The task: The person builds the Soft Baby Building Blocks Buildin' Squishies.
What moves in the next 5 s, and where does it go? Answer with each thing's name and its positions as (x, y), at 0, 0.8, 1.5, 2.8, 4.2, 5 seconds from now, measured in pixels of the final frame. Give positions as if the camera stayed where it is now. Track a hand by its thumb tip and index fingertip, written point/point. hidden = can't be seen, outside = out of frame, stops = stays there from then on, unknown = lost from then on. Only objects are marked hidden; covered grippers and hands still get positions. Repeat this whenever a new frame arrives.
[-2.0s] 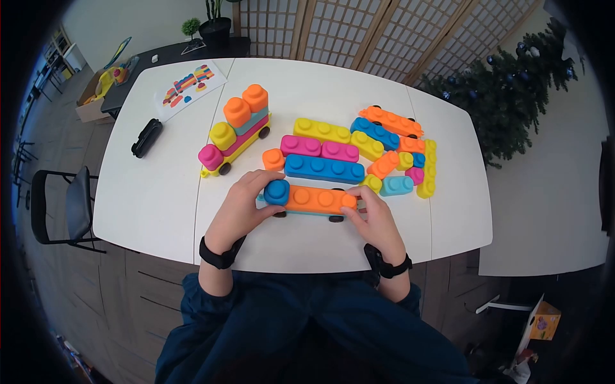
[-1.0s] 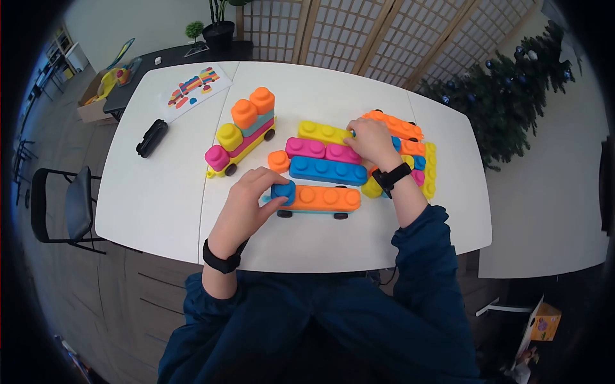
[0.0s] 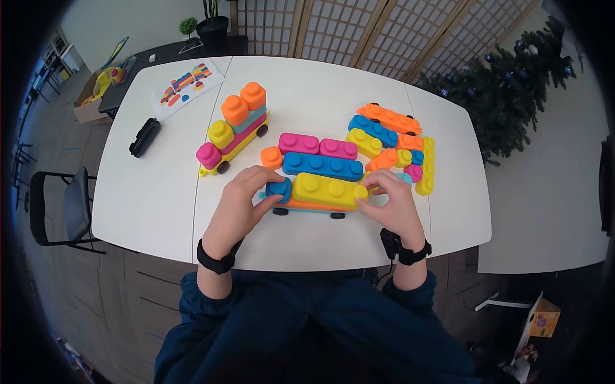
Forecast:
yellow three-stud block: (329, 191) (327, 194) (329, 194) (332, 196) (332, 196) (325, 204)
pink two-stud block: (299, 144) (299, 144) (299, 144) (297, 182) (295, 187) (290, 186)
pink two-stud block: (338, 149) (338, 149) (338, 149) (338, 149) (338, 149) (348, 186)
left hand: (276, 195)/(280, 177) (277, 197)/(279, 179) (279, 189)/(278, 173) (286, 191)/(284, 168) stops
right hand: (360, 198)/(365, 184) (337, 204)/(335, 179) (352, 203)/(356, 182) (352, 204)/(354, 182) (352, 152)/(357, 144) (364, 187)/(365, 170)

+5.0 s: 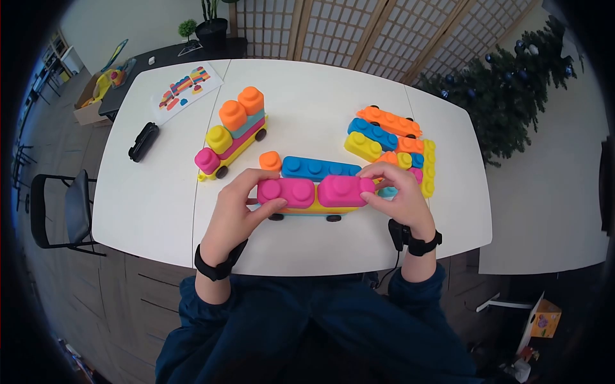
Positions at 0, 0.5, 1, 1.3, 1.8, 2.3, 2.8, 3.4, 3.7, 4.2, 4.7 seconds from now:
pink two-stud block: (286, 193) (288, 191) (289, 190) (290, 190) (287, 192) (293, 200) (293, 200) (295, 205) stops
pink two-stud block: (346, 191) (343, 195) (343, 194) (342, 194) (343, 195) (344, 202) (344, 202) (341, 207) stops
blue four-stud block: (321, 169) (321, 169) (321, 169) (321, 169) (322, 169) (335, 141) (318, 184) stops
right hand: (362, 192)/(363, 174) (338, 204)/(340, 178) (336, 202)/(338, 180) (337, 202)/(338, 177) (354, 175)/(359, 161) (370, 160)/(375, 147) (363, 190)/(367, 170) (359, 194)/(363, 171) (357, 200)/(362, 175) stops

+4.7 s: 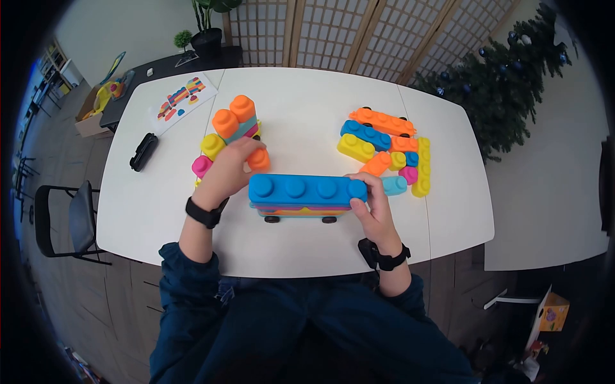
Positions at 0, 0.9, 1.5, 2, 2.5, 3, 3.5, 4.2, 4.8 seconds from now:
teal wheeled base with long orange block: (301, 214) (300, 215) (304, 171) (305, 123) (301, 124) stops
yellow three-stud block: (313, 211) (312, 211) (317, 164) (314, 112) stops
pink two-stud block: (282, 207) (279, 210) (283, 153) (291, 102) (285, 103) stops
pink two-stud block: (329, 208) (329, 209) (340, 159) (332, 106) (328, 107) stops
blue four-stud block: (308, 190) (308, 191) (318, 137) (314, 87) (310, 88) (313, 88) (307, 89) stops
small orange one-stud block: (258, 159) (262, 182) (271, 115) (280, 72) (278, 71) (282, 69) (272, 73) stops
left hand: (258, 168)/(263, 146) (267, 216)/(264, 147) (266, 161)/(263, 126) (288, 102)/(274, 83) (281, 104)/(263, 81) (228, 124)/(230, 96) (223, 120)/(232, 95) (276, 172)/(273, 155) unknown
right hand: (348, 199)/(352, 174) (347, 202)/(354, 173) (344, 170)/(355, 136) (335, 115)/(343, 85) (331, 116)/(335, 94) (333, 119)/(338, 95) (331, 118)/(334, 90) (385, 136)/(389, 127) (392, 126)/(387, 107)

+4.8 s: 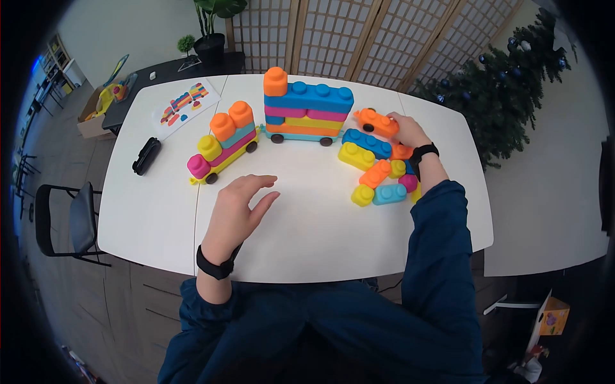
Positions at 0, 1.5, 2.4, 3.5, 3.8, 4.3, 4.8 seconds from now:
orange wheeled base: (379, 123) (312, 209) (307, 207) (307, 212) stops
blue three-stud block: (367, 143) (367, 143) (366, 140) (302, 203) stops
right hand: (392, 134)/(388, 116) (368, 168)/(372, 152) (391, 152)/(398, 141) (325, 209)/(332, 195) (325, 210)/(332, 196) (323, 211)/(329, 196) (398, 168)/(403, 158)

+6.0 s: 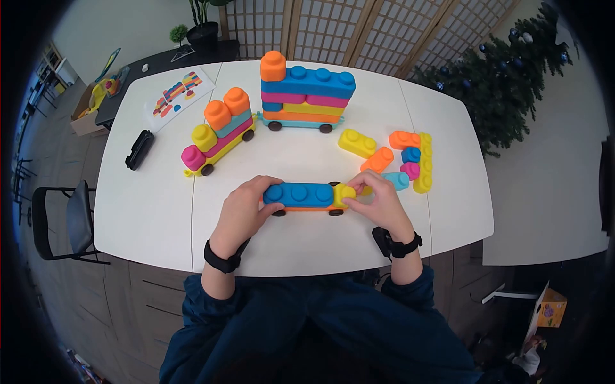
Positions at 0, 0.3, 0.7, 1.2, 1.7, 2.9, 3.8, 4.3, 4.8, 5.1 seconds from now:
blue three-stud block: (299, 195) (299, 195) (300, 195) (300, 194) (301, 195) (300, 205) (297, 206) (296, 207) (309, 205) (308, 205)
orange two-stud block: (378, 160) (378, 160) (378, 160) (378, 160) (378, 160) (293, 190) (289, 191) (290, 191) (296, 191) (296, 191)
left hand: (280, 205)/(278, 182) (280, 205)/(278, 181) (281, 205)/(280, 182) (282, 204)/(279, 182) (283, 204)/(280, 183) (279, 196)/(279, 170) (276, 193)/(274, 172) (279, 199)/(274, 175) (290, 205)/(283, 174) (289, 203)/(283, 175)
right hand: (346, 198)/(351, 185) (344, 199)/(350, 187) (342, 199)/(353, 188) (343, 200)/(351, 188) (391, 155)/(392, 143) (304, 197)/(313, 178) (300, 197)/(308, 175) (300, 200)/(308, 177) (381, 155)/(387, 142) (408, 141)/(408, 130)

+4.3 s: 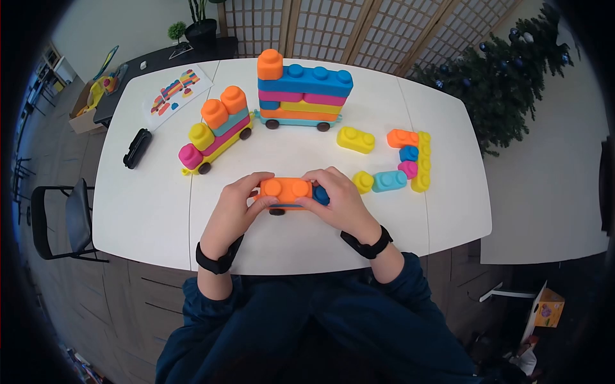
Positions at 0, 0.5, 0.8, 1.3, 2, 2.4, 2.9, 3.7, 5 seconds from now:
blue three-stud block: (293, 205) (305, 204) stops
small yellow one-stud block: hidden (349, 196) (348, 196) (349, 196) (345, 204) stops
orange two-stud block: (403, 138) (403, 138) (401, 138) (402, 138) (341, 186) stops
left hand: (275, 198)/(271, 174) (287, 204)/(279, 173) (286, 202)/(280, 174) (286, 202)/(280, 174) (284, 201)/(278, 173) (282, 200)/(276, 171) (284, 200)/(275, 173) stops
right hand: (297, 199)/(305, 176) (379, 154)/(385, 141) (406, 139)/(406, 128) (412, 136)/(413, 131) (355, 188)/(360, 174) (349, 190)/(352, 175) (337, 193)/(336, 175) (346, 191)/(353, 170) (349, 188)/(354, 172)

